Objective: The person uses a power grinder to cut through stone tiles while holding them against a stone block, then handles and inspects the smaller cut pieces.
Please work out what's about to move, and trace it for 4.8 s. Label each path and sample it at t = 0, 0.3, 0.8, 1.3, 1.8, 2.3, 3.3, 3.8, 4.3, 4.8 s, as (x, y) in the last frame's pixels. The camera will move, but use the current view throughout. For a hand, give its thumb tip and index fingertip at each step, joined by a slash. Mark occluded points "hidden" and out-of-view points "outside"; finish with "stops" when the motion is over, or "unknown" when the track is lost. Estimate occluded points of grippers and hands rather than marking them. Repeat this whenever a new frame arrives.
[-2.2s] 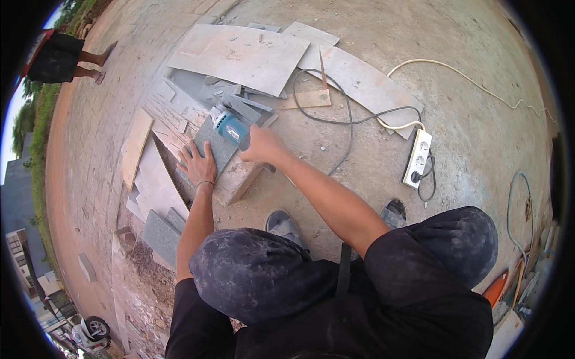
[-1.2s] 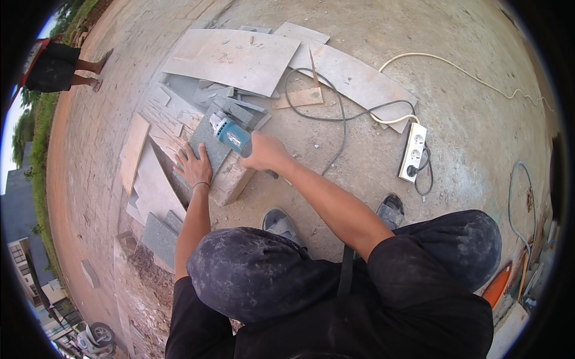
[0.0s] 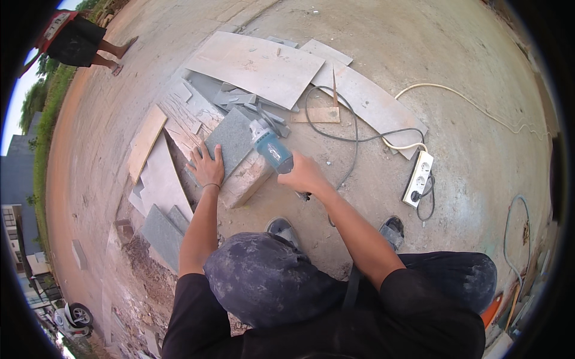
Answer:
teal angle grinder: (274, 151) (314, 118) (293, 112) (307, 114) (378, 93) (375, 96) (371, 97) (351, 99) stops
large grey-green stone tile: (164, 235) (164, 235) (164, 235) (164, 235) (164, 235) (164, 235) (164, 235) (170, 240) (172, 231) (220, 164)
left hand: (219, 147)/(201, 143) (219, 157)/(199, 150) (322, 169)/(302, 146) (311, 199)/(303, 181) (299, 224)/(294, 216) (297, 225)/(294, 218) (174, 219)/(160, 228) (172, 256)/(181, 263) (181, 251)/(184, 248) (258, 170)/(269, 170)
right hand: (283, 178)/(294, 161) (315, 145)/(324, 135) (294, 139)/(304, 129) (307, 139)/(320, 127) (377, 116)/(391, 103) (377, 118)/(389, 96) (384, 106)/(399, 95) (248, 128)/(250, 115) (189, 198)/(202, 186) (207, 147)/(218, 137)

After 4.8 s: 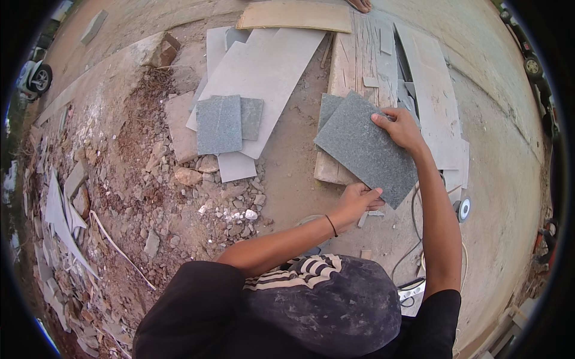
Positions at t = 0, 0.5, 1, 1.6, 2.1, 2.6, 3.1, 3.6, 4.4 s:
large grey-green stone tile: (368, 148) (362, 137) (359, 135) (360, 136) (362, 136) (367, 136) stops
left hand: (378, 188)/(376, 192) (284, 155)/(280, 157) (240, 167)/(227, 152) (267, 156)/(243, 135) (266, 152)/(240, 132) (309, 203)/(300, 196) (321, 220)/(316, 209) outside outside
right hand: (370, 117)/(377, 117) (363, 112)/(371, 106) (371, 114)/(376, 106) (378, 122)/(385, 114) (380, 126)/(387, 118) (391, 135)/(397, 129) (408, 135)/(412, 131) (415, 144)/(417, 139) (414, 148)/(416, 143)

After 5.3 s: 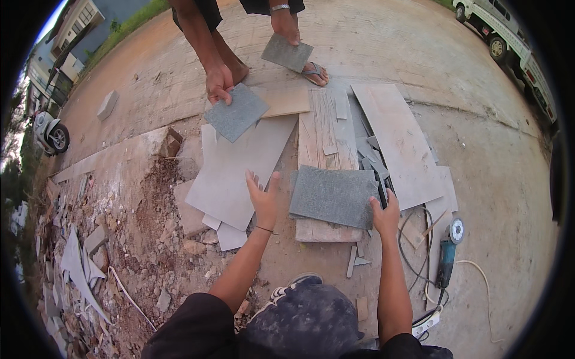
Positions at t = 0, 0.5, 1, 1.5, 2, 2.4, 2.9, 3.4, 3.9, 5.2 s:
large grey-green stone tile: (333, 197) (331, 197) (368, 208) (368, 208) (368, 208) (368, 208) (368, 208) (346, 196) stops
small blue-grey cut tile: (235, 112) (243, 127) (316, 206) (347, 222) (364, 216) (366, 214) (372, 248) (360, 264) (370, 259) (342, 199)
left hand: (279, 177)/(259, 167) (233, 144)/(233, 135) (302, 194)/(305, 184) (326, 205)/(328, 204) (338, 217)/(339, 215) (341, 215)/(340, 216) (328, 227)/(325, 227) (301, 194)/(292, 194) (291, 194)/(290, 200) (287, 200)/(292, 207)
right hand: (373, 199)/(389, 190) (372, 187)/(386, 178) (361, 202)/(355, 179) (374, 226)/(372, 210) (385, 231)/(386, 211) (385, 233)/(387, 212) (393, 238)/(389, 231) (377, 255)/(376, 249) (388, 248)/(384, 244) (350, 190)/(355, 190)

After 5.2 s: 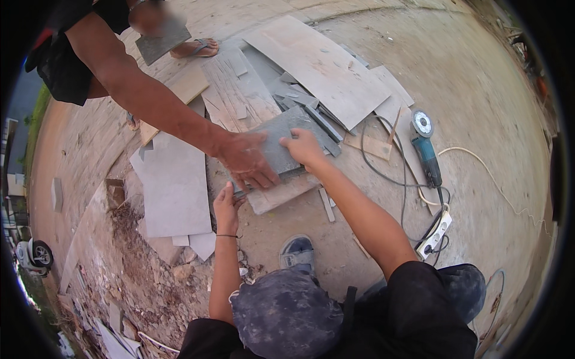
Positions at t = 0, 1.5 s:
large grey-green stone tile: (277, 151) (271, 109)
left hand: (229, 182)/(238, 185) (216, 178)/(223, 184)
right hand: (282, 138)/(290, 135) (349, 90)/(354, 98)

